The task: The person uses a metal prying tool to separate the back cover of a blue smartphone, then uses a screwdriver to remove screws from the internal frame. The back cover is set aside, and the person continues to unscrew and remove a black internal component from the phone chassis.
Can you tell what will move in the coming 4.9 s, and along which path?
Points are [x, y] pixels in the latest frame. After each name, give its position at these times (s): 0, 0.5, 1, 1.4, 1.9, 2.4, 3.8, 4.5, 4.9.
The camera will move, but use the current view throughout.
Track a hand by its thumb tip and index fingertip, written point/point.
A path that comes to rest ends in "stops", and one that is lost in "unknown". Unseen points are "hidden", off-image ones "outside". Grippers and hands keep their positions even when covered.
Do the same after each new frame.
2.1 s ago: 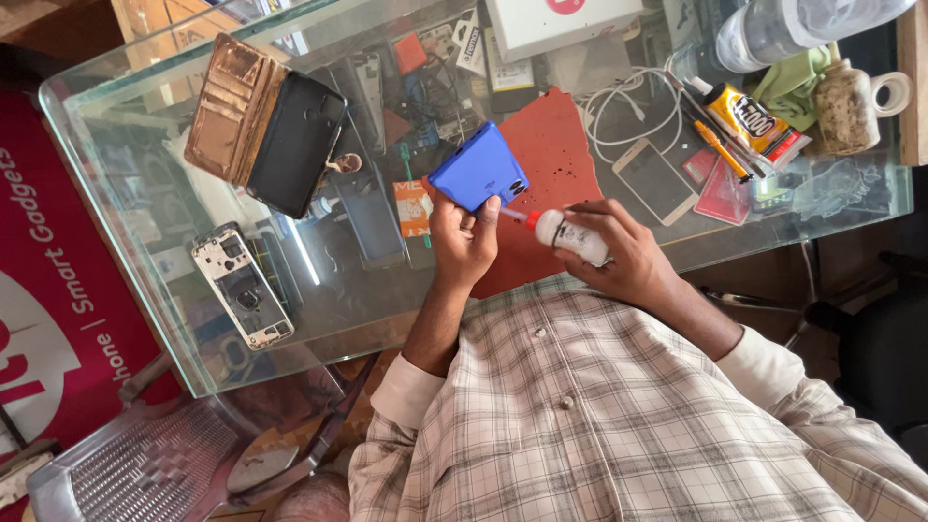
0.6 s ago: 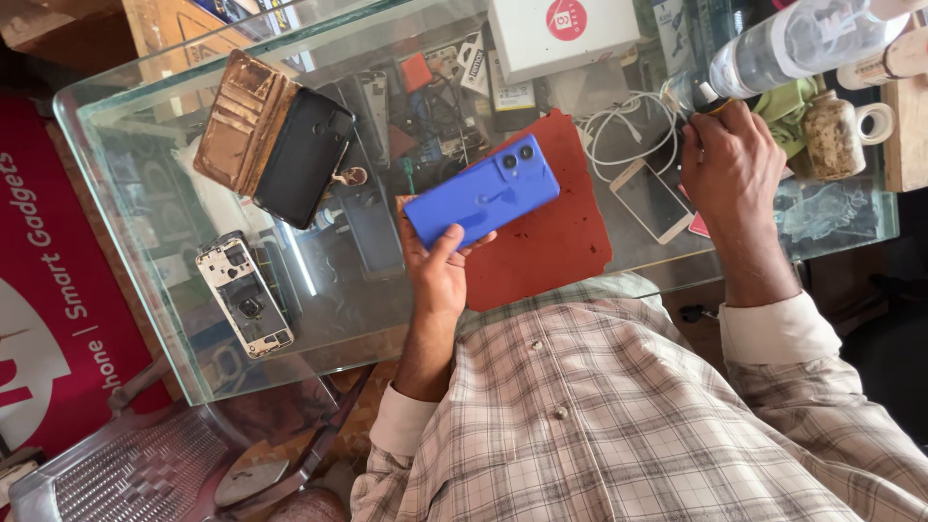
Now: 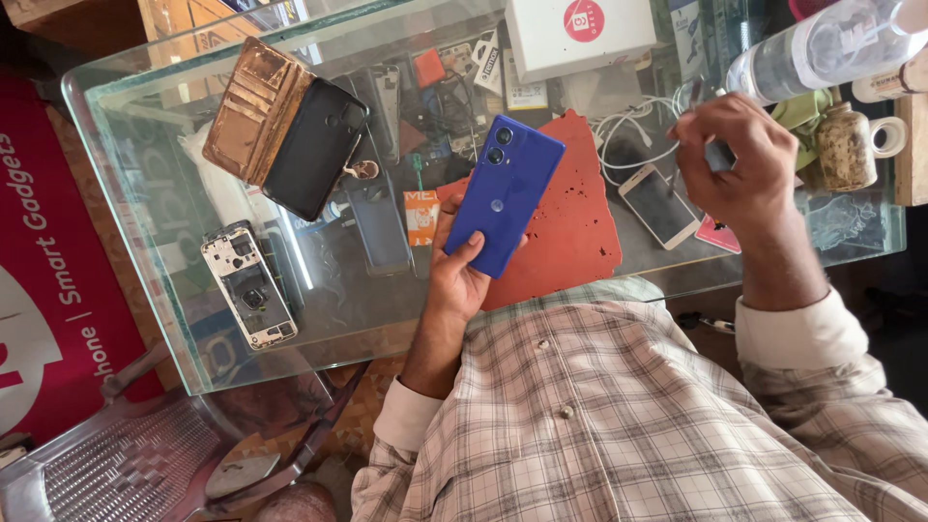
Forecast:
blue smartphone: [503, 196] [512, 240] [530, 252] [534, 257] [532, 256] [531, 249] [540, 258] [549, 266] [556, 271]
metal prying tool: hidden [727, 211] [737, 255] [737, 272] [734, 276] [719, 285] [703, 318] [733, 220] [736, 196]
left hand: [481, 234]/[466, 197] [543, 265]/[509, 199] [574, 262]/[541, 231] [577, 270]/[543, 248] [574, 259]/[518, 241] [575, 249]/[512, 250] [588, 262]/[522, 257] [593, 272]/[531, 263] [601, 279]/[539, 264]
right hand: [692, 127]/[697, 122] [664, 191]/[639, 163] [629, 232]/[639, 217] [628, 242]/[646, 232] [615, 236]/[635, 228] [607, 222]/[627, 226] [608, 243]/[632, 246] [629, 223]/[651, 229] [642, 228]/[660, 228]

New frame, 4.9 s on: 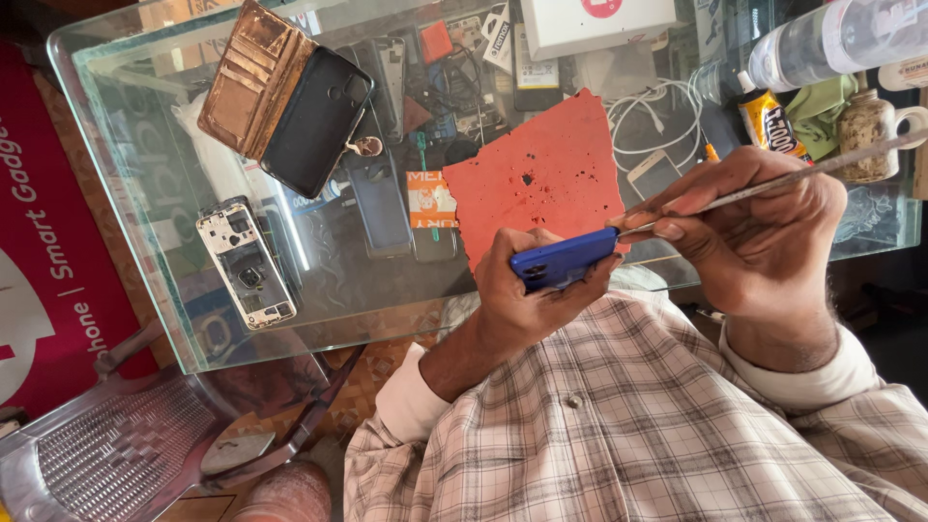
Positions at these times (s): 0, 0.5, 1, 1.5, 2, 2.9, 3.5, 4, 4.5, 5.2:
blue smartphone: [564, 258] [570, 268] [574, 276] [554, 267] [549, 269] [549, 263] [558, 272] [561, 272] [568, 279] [548, 220]
metal prying tool: [768, 184] [771, 176] [778, 212] [768, 284] [765, 297] [761, 296] [756, 240] [763, 280] [760, 252] [681, 156]
left hand: [610, 268]/[547, 251] [618, 286]/[551, 258] [619, 298]/[558, 256] [587, 261]/[571, 236] [590, 265]/[565, 252] [589, 254]/[564, 242] [601, 263]/[571, 252] [602, 263]/[568, 251] [609, 274]/[579, 261] [582, 224]/[571, 204]
right hand: [661, 216]/[680, 216] [673, 222]/[692, 227] [693, 233]/[707, 220] [665, 248]/[691, 244] [663, 250]/[685, 253] [645, 242]/[666, 244] [652, 226]/[671, 234] [662, 232]/[669, 239] [666, 233]/[681, 239] [630, 192]/[638, 188]

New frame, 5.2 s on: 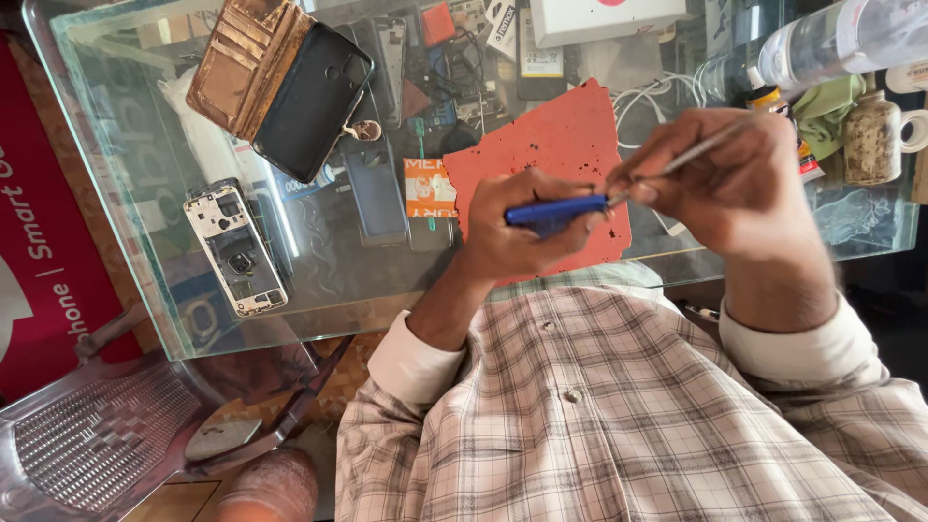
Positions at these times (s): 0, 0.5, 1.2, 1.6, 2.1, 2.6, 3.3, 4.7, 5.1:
blue smartphone: [555, 213] [541, 197] [531, 198] [533, 204] [529, 204] [513, 201] [510, 203] [502, 200] [516, 189]
metal prying tool: [693, 152] [679, 136] [613, 187] [629, 150] [635, 151] [627, 171] [607, 173] [614, 212] [662, 205]
left hand: [589, 218]/[579, 198] [529, 158]/[538, 170] [515, 175]/[509, 168] [528, 187]/[515, 180] [523, 191]/[501, 174] [505, 177]/[479, 172] [499, 179]/[474, 174] [486, 185]/[467, 162] [486, 179]/[473, 167]
right hand: [640, 188]/[649, 184] [598, 174]/[612, 166] [559, 187]/[572, 185] [560, 185]/[568, 178] [541, 183]/[549, 174] [537, 198]/[545, 189] [539, 205]/[545, 198] [568, 235]/[572, 228] [605, 209]/[605, 201]

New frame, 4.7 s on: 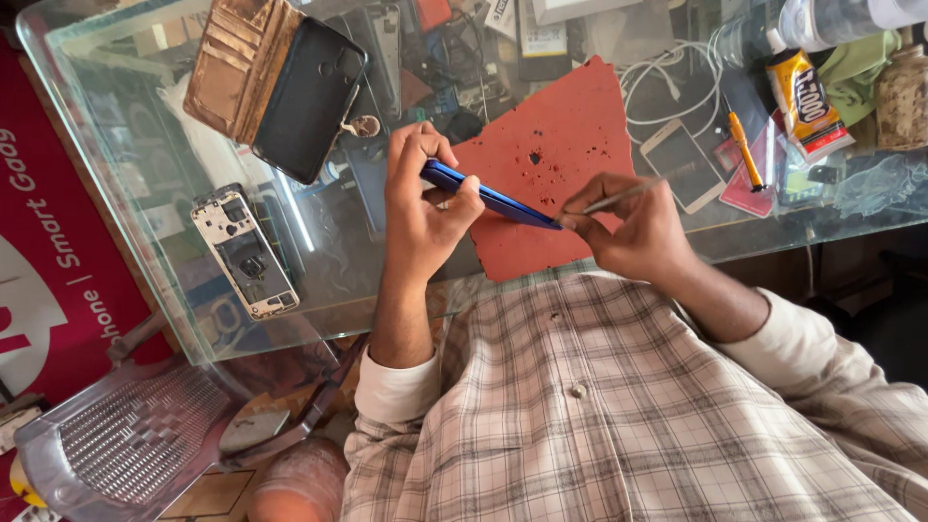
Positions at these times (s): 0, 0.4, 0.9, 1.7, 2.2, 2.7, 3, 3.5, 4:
blue smartphone: [492, 197] [505, 184] [499, 169] [500, 163] [504, 162] [515, 159] stops
metal prying tool: [615, 199] [663, 190] [650, 183] [642, 180] [624, 158] [694, 176] [702, 178] [671, 193] [657, 193]
left hand: [474, 183]/[451, 161] [473, 176]/[460, 164] [455, 156]/[447, 143] [537, 182]/[514, 167] [578, 191]/[537, 156] [598, 186]/[552, 160] [592, 182]/[559, 167] [601, 186]/[576, 168] [577, 180]/[572, 166]
right hand: [568, 225]/[570, 218] [603, 197]/[602, 190] [572, 182]/[581, 179] [574, 181]/[576, 177] [572, 174]/[575, 165] [605, 179]/[611, 181] [612, 179]/[625, 184] [610, 183]/[627, 187] [596, 182]/[608, 186]

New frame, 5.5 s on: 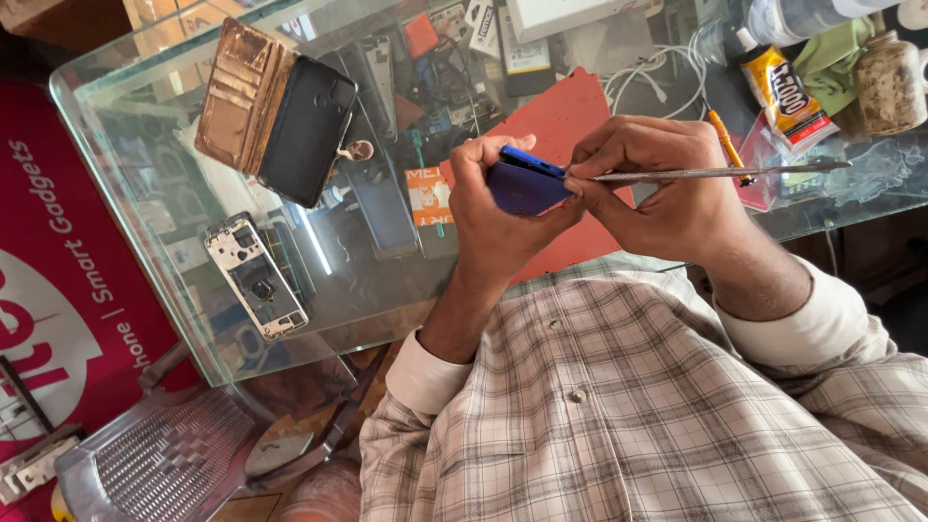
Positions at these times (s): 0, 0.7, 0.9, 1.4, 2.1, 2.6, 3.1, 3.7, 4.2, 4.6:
blue smartphone: [529, 178] [533, 181] [533, 184] [532, 182] [534, 165] [529, 182] [490, 179] [488, 180] [511, 209] [506, 187]
left hand: [587, 192]/[503, 148] [583, 197]/[533, 183] [581, 194]/[541, 186] [575, 196]/[540, 189] [568, 179]/[536, 182] [562, 208]/[522, 196] [516, 201]/[486, 188] [512, 206]/[485, 192] [546, 234]/[508, 216] [548, 200]/[497, 194]
right hand: [573, 185]/[587, 172] [582, 197]/[591, 183] [583, 201]/[592, 188] [583, 199]/[601, 193] [572, 199]/[587, 196] [563, 212]/[573, 212] [545, 215]/[563, 216] [541, 212]/[561, 216] [552, 230]/[571, 229] [550, 222]/[561, 223]

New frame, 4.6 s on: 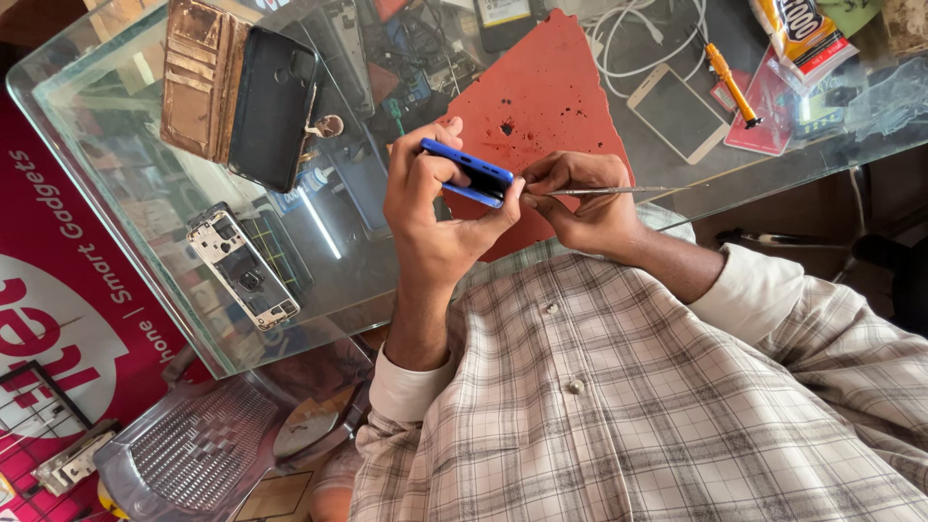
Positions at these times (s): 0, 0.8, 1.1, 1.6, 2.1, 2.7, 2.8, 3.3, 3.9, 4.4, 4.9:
blue smartphone: [471, 171] [453, 135] [467, 136] [466, 129] [465, 128] [474, 128] [474, 128] [464, 124] [447, 135] [454, 148] [530, 163]
metal prying tool: hidden [593, 147] [555, 167] [562, 176] [558, 185] [561, 178] [561, 178] [556, 177] [592, 155] [585, 186] [645, 142]
left hand: [520, 181]/[461, 181] [406, 141]/[409, 134] [446, 178]/[428, 112] [467, 141]/[433, 97] [472, 145]/[379, 97] [475, 144]/[402, 78] [475, 145]/[401, 80] [490, 139]/[412, 105] [431, 163]/[372, 124] [413, 196]/[359, 158] [536, 248]/[448, 152]
right hand: [532, 199]/[543, 200] [556, 138]/[551, 116] [508, 187]/[516, 121] [524, 163]/[515, 128] [536, 146]/[533, 125] [541, 140]/[537, 126] [544, 140]/[539, 127] [533, 144]/[533, 129] [569, 134]/[561, 104] [528, 194]/[534, 112] [584, 134]/[570, 100]

